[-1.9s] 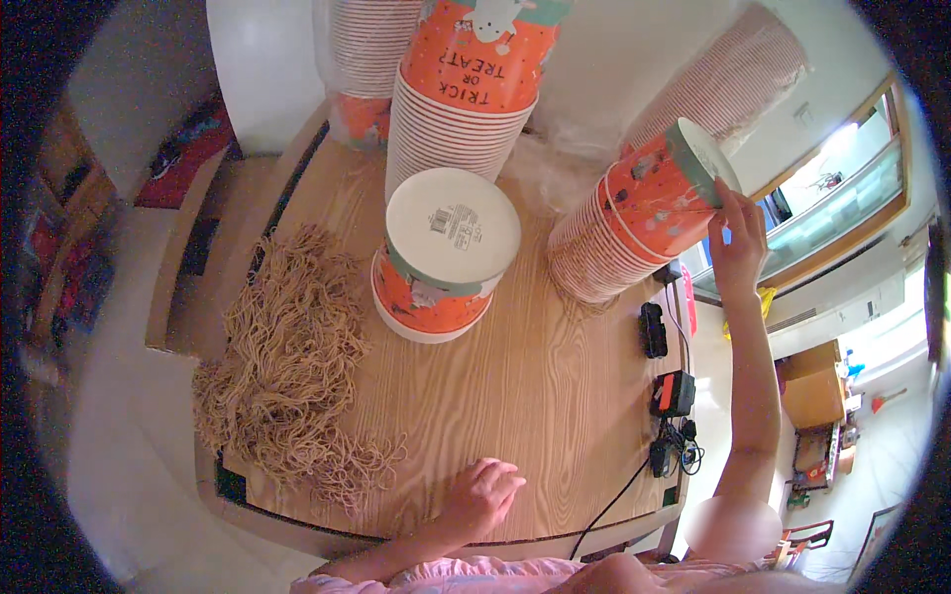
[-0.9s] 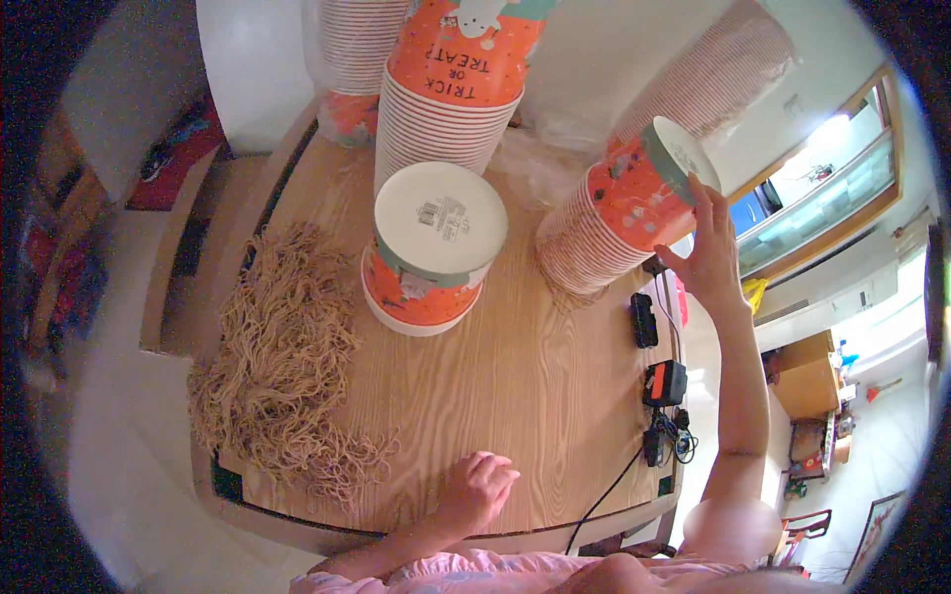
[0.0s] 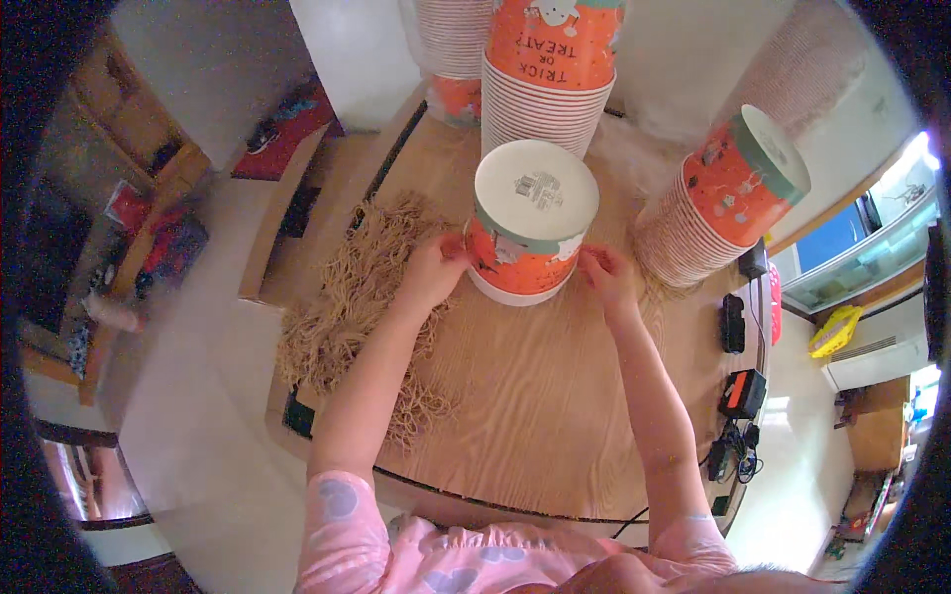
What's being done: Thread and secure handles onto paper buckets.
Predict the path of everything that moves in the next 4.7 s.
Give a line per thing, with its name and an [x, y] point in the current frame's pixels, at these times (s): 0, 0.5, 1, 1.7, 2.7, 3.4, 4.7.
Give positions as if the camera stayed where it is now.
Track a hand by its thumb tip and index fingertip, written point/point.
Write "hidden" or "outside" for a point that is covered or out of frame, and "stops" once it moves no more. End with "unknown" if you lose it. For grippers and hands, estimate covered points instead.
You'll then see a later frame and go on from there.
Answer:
orange Halloween paper bucket: [530, 217] [532, 205] [555, 197] [562, 529] [593, 471] stops
piece of jute twine: hidden hidden hidden hidden hidden [424, 394] [493, 536]
left hand: [466, 251]/[459, 239] [467, 252]/[463, 250] [466, 235]/[462, 233] [522, 446]/[532, 439] [460, 480]/[460, 474] [439, 372]/[433, 367] [412, 504]/[422, 497]
right hand: [584, 254]/[579, 252] [591, 250]/[586, 252] [599, 247]/[596, 239] [563, 435]/[556, 419] [715, 421]/[704, 402] [673, 443]/[677, 430] [527, 545]/[526, 530]

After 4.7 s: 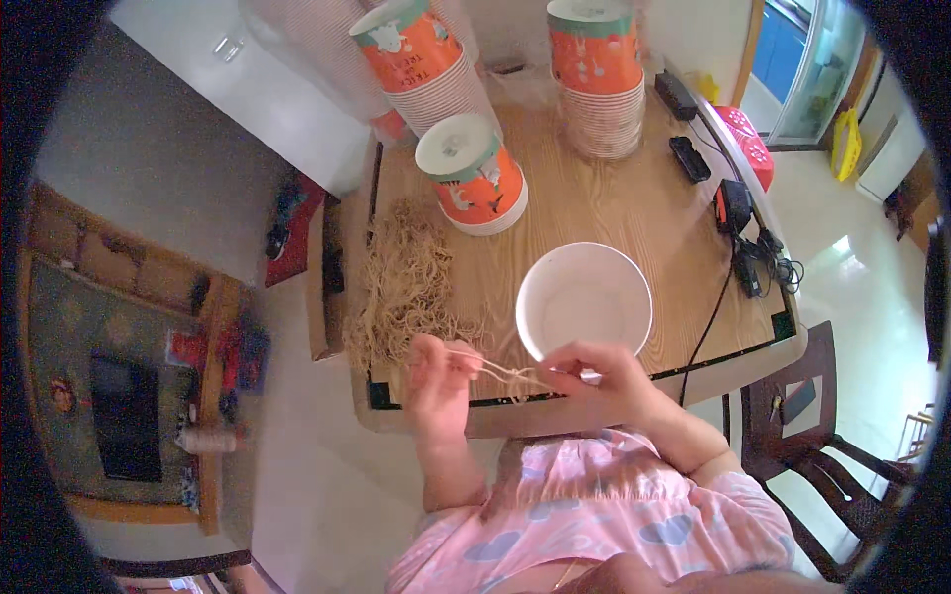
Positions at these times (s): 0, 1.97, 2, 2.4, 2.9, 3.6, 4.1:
orange Halloween paper bucket: [584, 306] [565, 350] [565, 349] [551, 344] stops
piece of jute twine: [510, 376] [585, 287] [585, 286] [583, 301] [597, 292] stops
left hand: [428, 356]/[437, 352] [569, 295]/[572, 279] [568, 294]/[574, 277] [598, 318]/[602, 283] [587, 297]/[585, 295] stops
right hand: [551, 384]/[542, 368] [600, 321]/[599, 310] [598, 322]/[597, 313] [598, 303]/[595, 292] [608, 290]/[608, 303] [602, 304]/[604, 291] [601, 294]/[603, 291]

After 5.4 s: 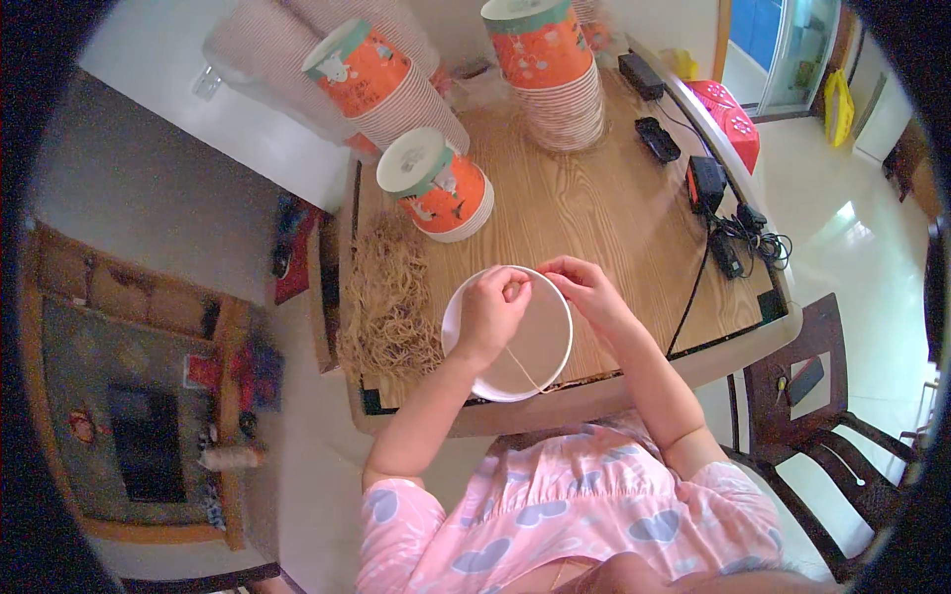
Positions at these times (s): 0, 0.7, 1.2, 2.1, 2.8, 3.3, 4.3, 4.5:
orange Halloween paper bucket: [516, 336] [514, 335] [513, 334] [554, 234] stops
piece of jute twine: [522, 368] [520, 369] [518, 368] [541, 313] [557, 340] [542, 317] [550, 309] [555, 308]
left hand: [527, 285]/[523, 283] [527, 287]/[525, 283] [529, 289]/[524, 283] [518, 319]/[512, 311] [542, 298]/[539, 300] [548, 341]/[545, 339] [532, 294]/[527, 298] [542, 308]/[537, 310]
right hand: [548, 274]/[537, 274] [544, 278]/[536, 277] [539, 272]/[536, 275] [554, 315]/[555, 308] [566, 309]/[559, 303] [551, 330]/[550, 327] [561, 323]/[559, 318] [566, 315]/[567, 311]

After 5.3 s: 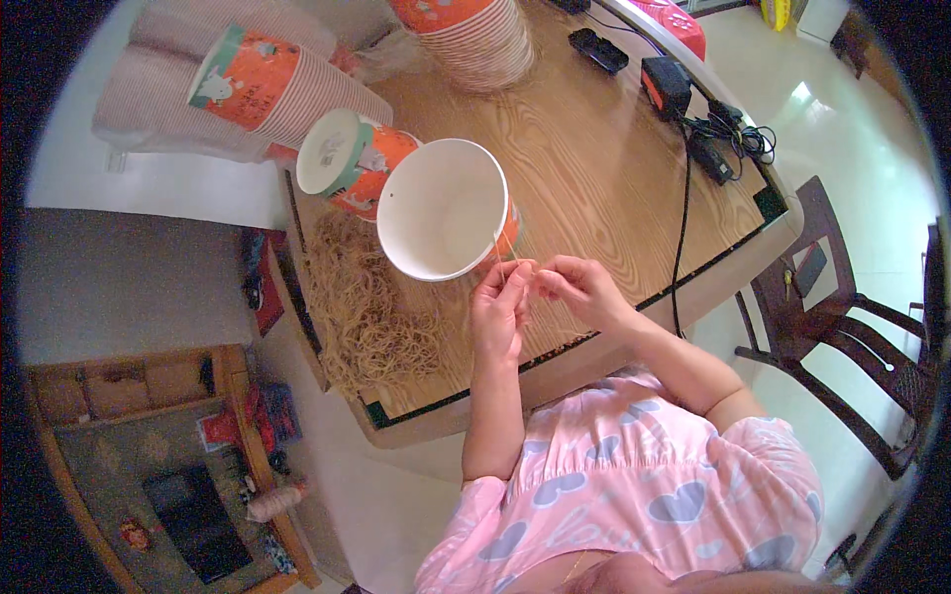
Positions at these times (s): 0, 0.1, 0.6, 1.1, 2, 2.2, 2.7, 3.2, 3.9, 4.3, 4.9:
piece of jute twine: [517, 258] [521, 262] [532, 272] [522, 272] [517, 278] [516, 278] [514, 278] [509, 269] [518, 288] stops
left hand: [521, 266]/[527, 266] [523, 268]/[526, 267] [523, 269]/[528, 271] [514, 267]/[523, 262] [520, 290]/[518, 281] [518, 292]/[517, 281] [496, 279]/[497, 270] [511, 274]/[502, 272] stops
right hand: [540, 276]/[537, 286] [542, 271]/[542, 288] [547, 268]/[549, 279] [540, 275]/[546, 283] [529, 274]/[531, 275] [528, 277]/[530, 272] [522, 271]/[527, 263] [521, 275]/[524, 266] [534, 283]/[527, 270] [530, 273]/[524, 268] [524, 286]/[527, 276]

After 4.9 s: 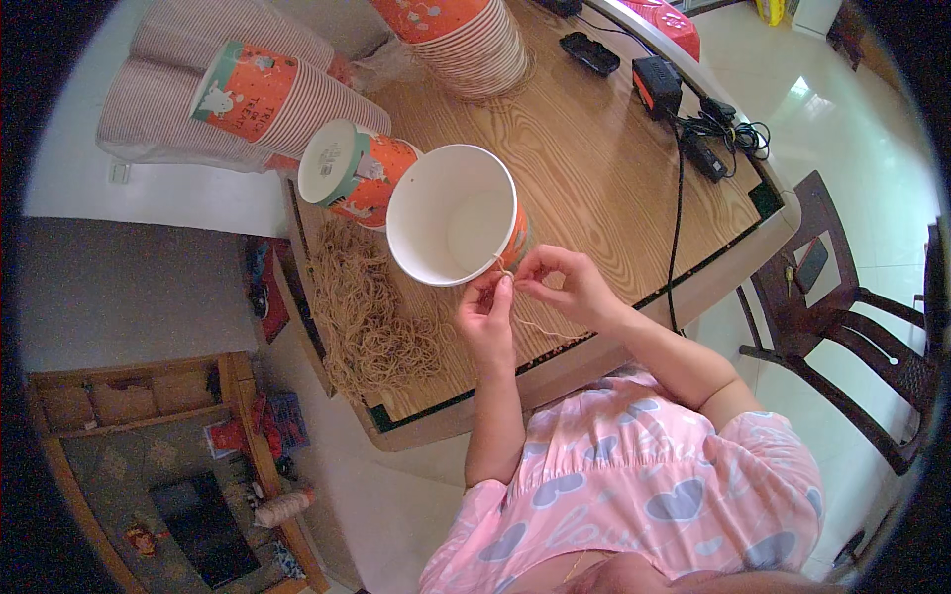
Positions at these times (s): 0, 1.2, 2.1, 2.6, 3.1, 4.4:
left hand: [503, 278]/[501, 275] [500, 276]/[501, 275] [514, 295]/[513, 286] [515, 285]/[511, 276] [517, 289]/[517, 283] [505, 273]/[504, 262]

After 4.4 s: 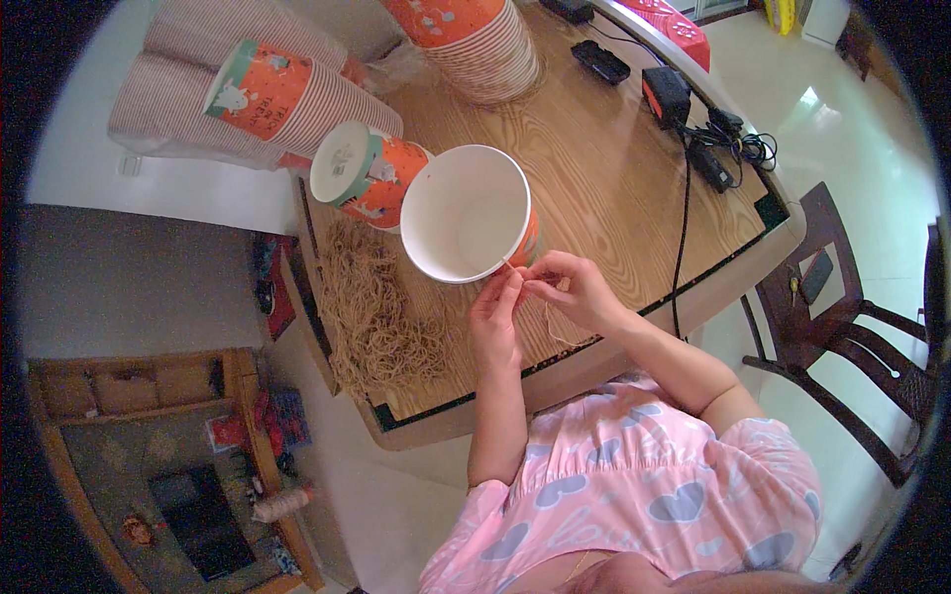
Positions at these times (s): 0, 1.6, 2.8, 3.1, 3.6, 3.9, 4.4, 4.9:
piece of jute twine: [519, 273] [519, 284] [522, 294] [525, 286] [526, 290] [527, 294] stops
left hand: [511, 277]/[511, 266] [513, 288]/[510, 282] [502, 277]/[509, 271] [513, 281]/[519, 269] [512, 280]/[517, 276] [503, 274]/[508, 273] [498, 270]/[510, 265] [493, 264]/[501, 260]
right hand: [530, 286]/[528, 279] [531, 290]/[531, 289] [540, 307]/[541, 304] [540, 302]/[544, 301] [539, 305]/[544, 302] [542, 308]/[546, 305] [543, 319]/[548, 318] [544, 316]/[549, 317]

